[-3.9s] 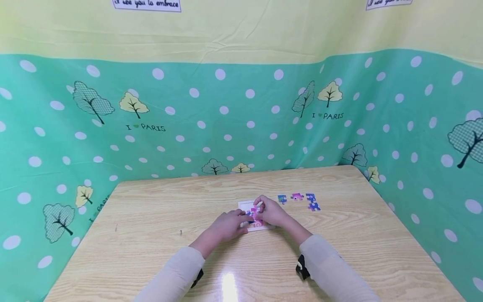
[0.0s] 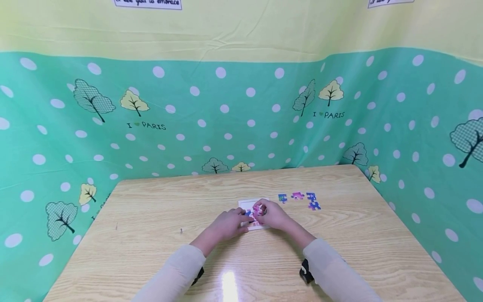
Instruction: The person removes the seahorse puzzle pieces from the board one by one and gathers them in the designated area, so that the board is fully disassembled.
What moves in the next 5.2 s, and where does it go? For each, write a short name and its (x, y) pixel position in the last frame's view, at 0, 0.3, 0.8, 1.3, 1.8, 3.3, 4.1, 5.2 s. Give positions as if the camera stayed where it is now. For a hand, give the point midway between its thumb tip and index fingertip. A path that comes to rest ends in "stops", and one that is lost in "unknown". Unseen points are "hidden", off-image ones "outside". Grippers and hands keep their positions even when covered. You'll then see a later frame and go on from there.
pink jigsaw puzzle piece: (257, 210) (259, 209) (258, 210) (258, 211) (259, 212) (271, 207) (281, 209) (290, 210)
right hand: (252, 215) (254, 213) (256, 210) (257, 208) (257, 208) (271, 205) (281, 206) (291, 207)

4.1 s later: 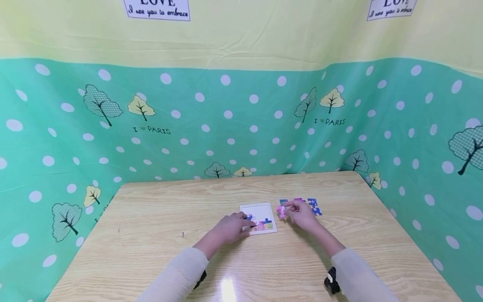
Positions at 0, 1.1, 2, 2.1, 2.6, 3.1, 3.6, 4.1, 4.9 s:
pink jigsaw puzzle piece: (282, 213) (291, 214) (298, 214) (299, 214) (300, 214) stops
right hand: (282, 210) (292, 212) (299, 212) stops

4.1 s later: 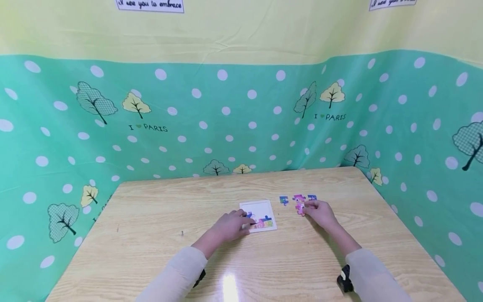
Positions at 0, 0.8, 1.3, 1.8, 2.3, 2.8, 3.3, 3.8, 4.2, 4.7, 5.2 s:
right hand: (302, 208) (302, 210) (301, 210) (301, 211) (302, 211) (302, 211) (299, 209) (283, 208) (268, 211) (254, 213) (248, 216)

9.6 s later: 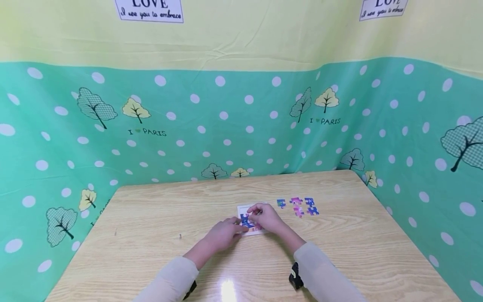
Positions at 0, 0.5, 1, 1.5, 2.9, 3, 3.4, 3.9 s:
blue jigsaw puzzle piece: (245, 218) (246, 217) (251, 215) (256, 215) (272, 215) (273, 215) (277, 216) (281, 217)
right hand: (246, 217) (246, 216) (250, 214) (256, 214) (272, 214) (273, 214) (277, 215) (281, 215)

